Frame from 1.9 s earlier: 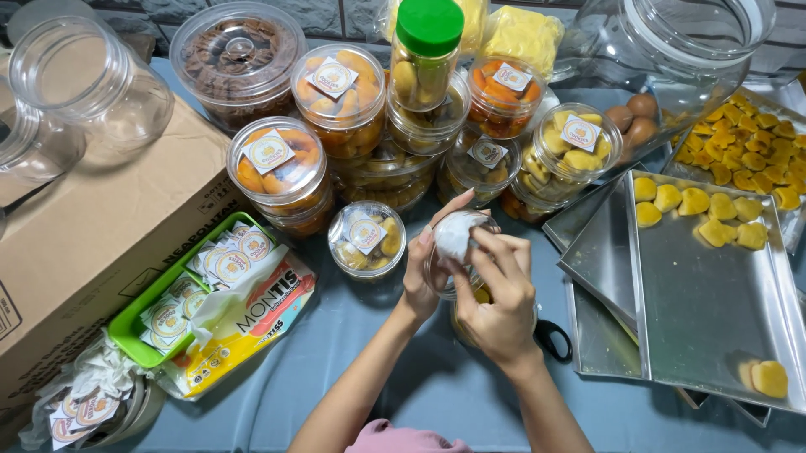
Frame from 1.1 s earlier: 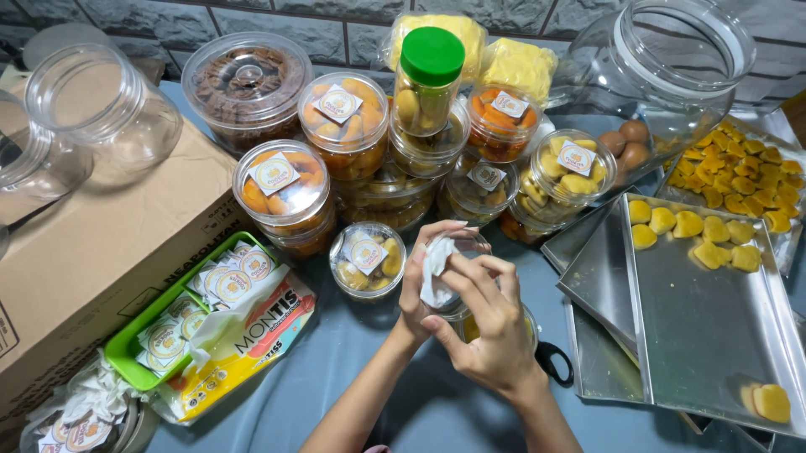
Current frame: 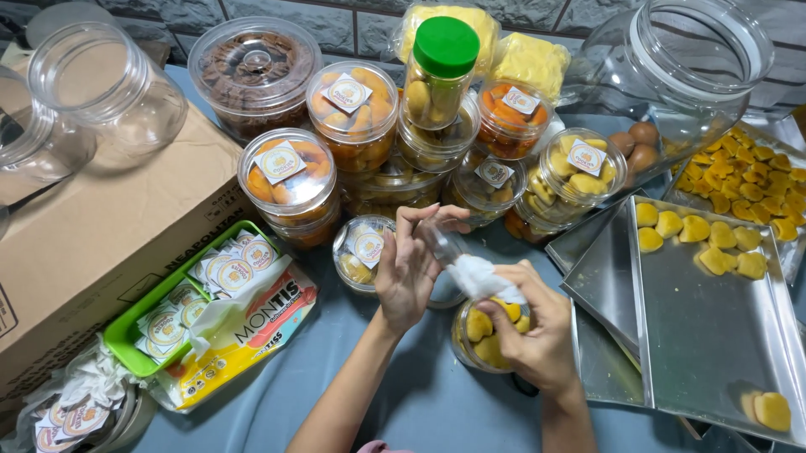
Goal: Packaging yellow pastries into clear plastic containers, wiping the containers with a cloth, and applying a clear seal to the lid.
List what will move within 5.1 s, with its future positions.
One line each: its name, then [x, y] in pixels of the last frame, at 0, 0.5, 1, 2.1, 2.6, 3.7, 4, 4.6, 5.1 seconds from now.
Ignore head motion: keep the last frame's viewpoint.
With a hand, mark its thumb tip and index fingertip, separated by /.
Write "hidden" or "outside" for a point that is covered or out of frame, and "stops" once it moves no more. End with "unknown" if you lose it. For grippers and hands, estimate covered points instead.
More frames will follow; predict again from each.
clear round plastic lid: [447, 254] [503, 254] [507, 255] [498, 254] [506, 263] [485, 234] [503, 242] [519, 264] [525, 266]
crumpled white wipe: [482, 279] [538, 240] [527, 245] [489, 272] [500, 257] [530, 258] [520, 254] [503, 273] [505, 277]
left hand: [387, 231]/[436, 217] [462, 271]/[469, 251] [486, 297]/[486, 275] [470, 266]/[478, 246] [471, 263]/[484, 241] [441, 247]/[449, 236] [458, 247]/[469, 236] [472, 253]/[492, 232] [477, 277]/[482, 256]
right hand: [477, 302]/[483, 289] [563, 250]/[547, 240] [533, 283]/[524, 244] [511, 302]/[482, 273] [514, 268]/[497, 256] [539, 264]/[543, 248] [571, 255]/[538, 236] [527, 270]/[505, 269] [537, 270]/[536, 253]

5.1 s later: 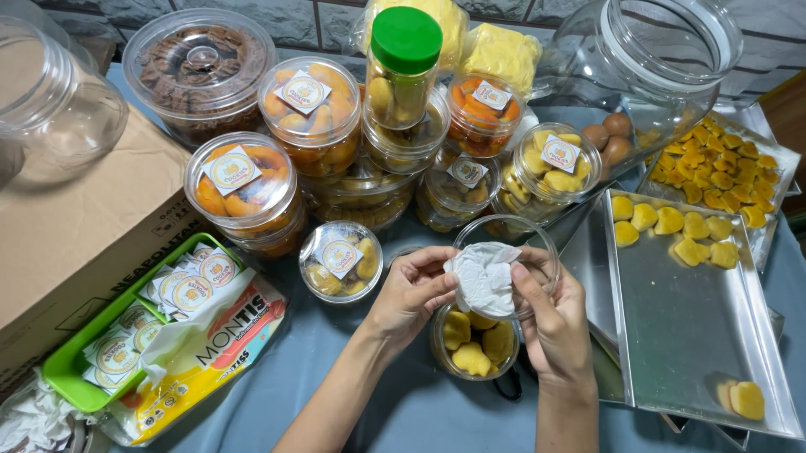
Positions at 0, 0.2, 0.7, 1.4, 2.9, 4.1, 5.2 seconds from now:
clear round plastic lid: [505, 266] [502, 266] [478, 287] [499, 259] [478, 332] stops
crumpled white wipe: [485, 278] [488, 275] [479, 281] [479, 273] [444, 257] stops
left hand: [456, 279]/[460, 256] [461, 282]/[479, 261] [454, 282]/[473, 265] [476, 294]/[473, 268] [455, 312]/[474, 283] [432, 311]/[471, 281] [434, 309]/[472, 280]
right hand: [517, 269]/[515, 252] [510, 269]/[537, 209] [483, 289]/[482, 238] [479, 287]/[535, 210] [441, 394]/[475, 289] [454, 362]/[467, 303] [448, 363]/[458, 312]

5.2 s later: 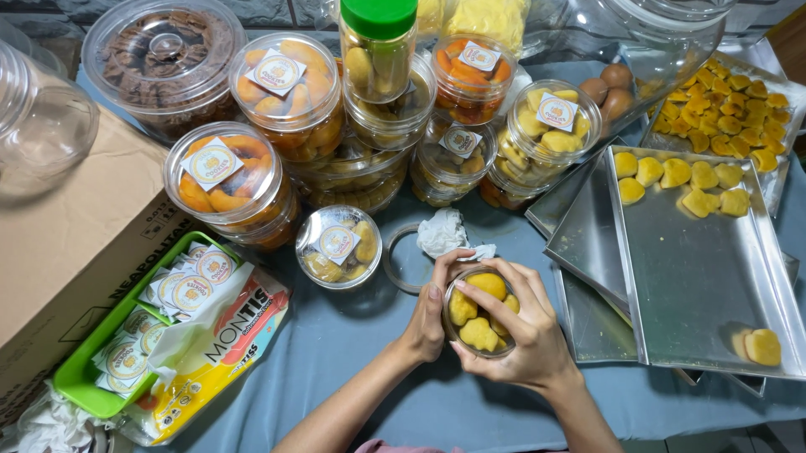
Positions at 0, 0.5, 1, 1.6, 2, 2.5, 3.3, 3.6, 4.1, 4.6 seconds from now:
clear round plastic lid: [482, 310] [482, 310] [485, 309] [481, 307] [495, 280] [495, 279] [497, 275] [490, 284] stops
clear tub of yellow pastries: [482, 312] [482, 313] [485, 312] [481, 310] [494, 284] [493, 283] [496, 279] [489, 286] stops
left hand: [436, 289]/[474, 255] [438, 287]/[474, 254] [438, 286]/[473, 255] [435, 289]/[473, 256] [428, 312]/[450, 270] [438, 321]/[455, 259] [434, 319]/[450, 257] [438, 310]/[459, 249] [452, 316]/[461, 247] [451, 305]/[449, 237]
right hand: [456, 341]/[462, 289] [456, 338]/[462, 285] [458, 337]/[466, 281] [449, 321]/[469, 273] [464, 292]/[488, 246] [464, 295]/[482, 248] [466, 299]/[481, 248] [459, 312]/[471, 255] [457, 312]/[467, 258] [459, 310]/[484, 242]

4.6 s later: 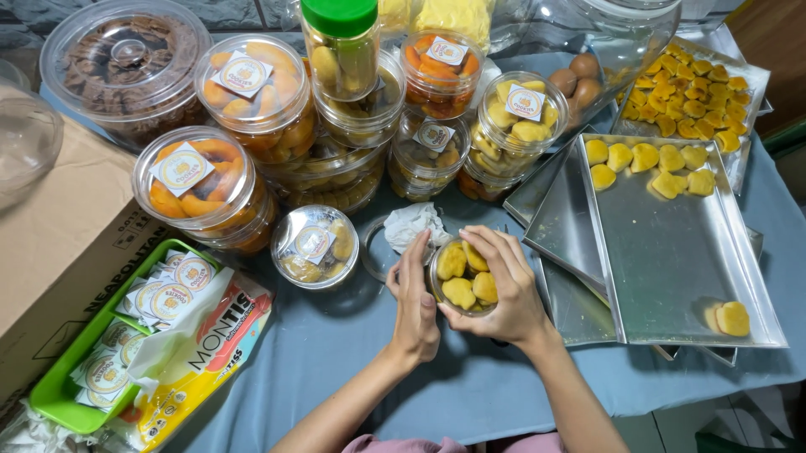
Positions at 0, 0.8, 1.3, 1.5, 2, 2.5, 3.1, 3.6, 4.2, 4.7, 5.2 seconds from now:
clear round plastic lid: [467, 276] [464, 271] [466, 270] [461, 275] [467, 268] [463, 266] [460, 270] [460, 281] [467, 285] [455, 278] [370, 298]
clear tub of yellow pastries: [466, 278] [463, 274] [464, 272] [461, 277] [466, 270] [462, 269] [459, 272] [454, 285] [459, 289] [448, 282] [365, 303]
square white logo label: hidden hidden hidden hidden hidden hidden hidden hidden hidden [100, 361] [240, 346]
left hand: [430, 297]/[427, 231] [428, 311]/[432, 237] [425, 303]/[431, 239] [424, 299]/[432, 237] [416, 292]/[427, 238] [425, 306]/[421, 245] [404, 287]/[426, 235] [369, 313]/[358, 297] [172, 333]/[132, 327] [85, 362]/[84, 357] [215, 359]/[211, 342]
right hand: [440, 303]/[460, 233] [437, 303]/[470, 221] [439, 303]/[471, 220] [431, 306]/[464, 225] [439, 296]/[474, 217] [433, 291]/[478, 216] [432, 298]/[474, 221] [448, 312]/[477, 248] [452, 302]/[480, 252] [442, 293]/[465, 245] [382, 333]/[387, 258]

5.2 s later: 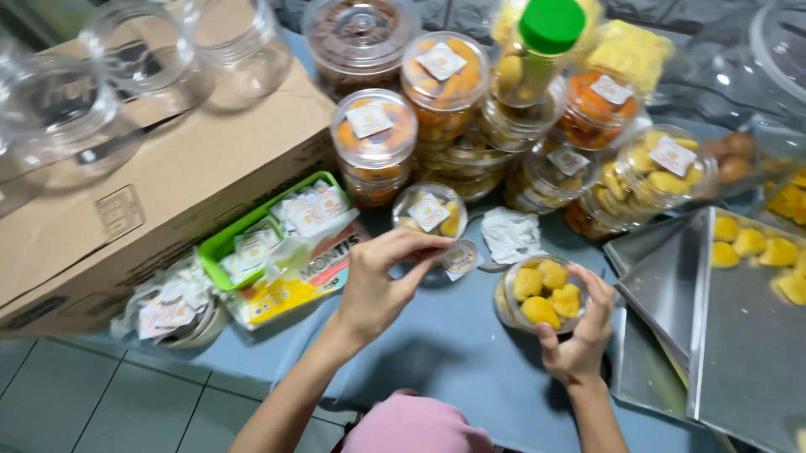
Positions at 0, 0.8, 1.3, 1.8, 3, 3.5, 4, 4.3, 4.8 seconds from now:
clear round plastic lid: [545, 293] [609, 327] [618, 333] [621, 332] [644, 328] stops
crumpled white wipe: [510, 235] [510, 235] [510, 235] [510, 235] [510, 235] [510, 235] [510, 235] [635, 242] [575, 240]
clear tub of yellow pastries: [539, 294] [600, 328] [608, 333] [611, 332] [638, 330] [642, 332] [635, 336] stops
roll of clear tape: [491, 244] [491, 244] [491, 244] [491, 244] [491, 244] [491, 244] [565, 267] [609, 259] [610, 261]
square white logo label: [460, 259] [369, 205] [346, 223] [350, 218] [619, 329] [630, 336] stops
left hand: [441, 256]/[450, 243] [367, 196]/[364, 195] [350, 242]/[338, 206] [335, 220]/[341, 209] [606, 369]/[611, 338] [582, 319]/[611, 304] [533, 306]/[550, 293] [578, 285]/[580, 270] [550, 256]/[568, 251]
right hand: [543, 324]/[578, 272] [615, 352]/[646, 310] [627, 356]/[657, 314] [626, 353]/[656, 312] [643, 377]/[650, 320] [651, 393]/[663, 323] [681, 403]/[683, 335] [681, 403]/[682, 335] [671, 389]/[676, 333]

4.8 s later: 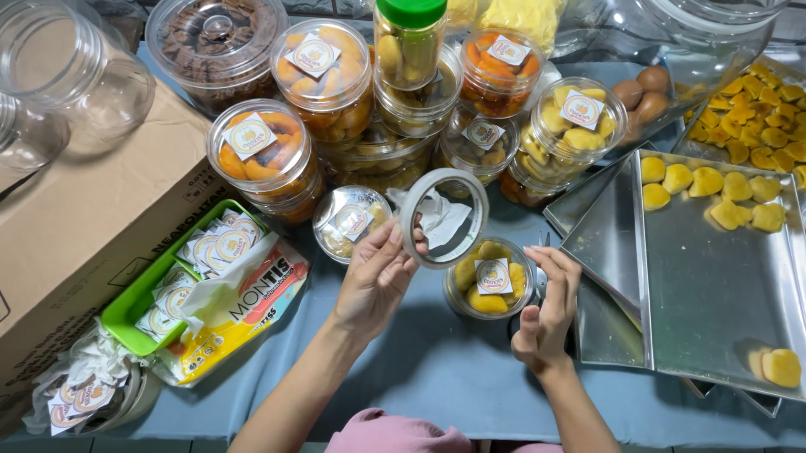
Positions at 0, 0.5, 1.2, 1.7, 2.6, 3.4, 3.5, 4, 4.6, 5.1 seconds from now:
roll of clear tape: [445, 218] [464, 224] [496, 194] [489, 225] [462, 232] stops
left hand: [399, 232]/[417, 217] [439, 256]/[450, 241] [480, 256]/[470, 205] [452, 238]/[492, 188] [481, 262]/[443, 181] stops
right hand: [536, 311]/[531, 252] [518, 287]/[529, 264] [506, 233]/[480, 199] [520, 254]/[494, 257] [498, 274]/[465, 272] [497, 276]/[467, 267] stops

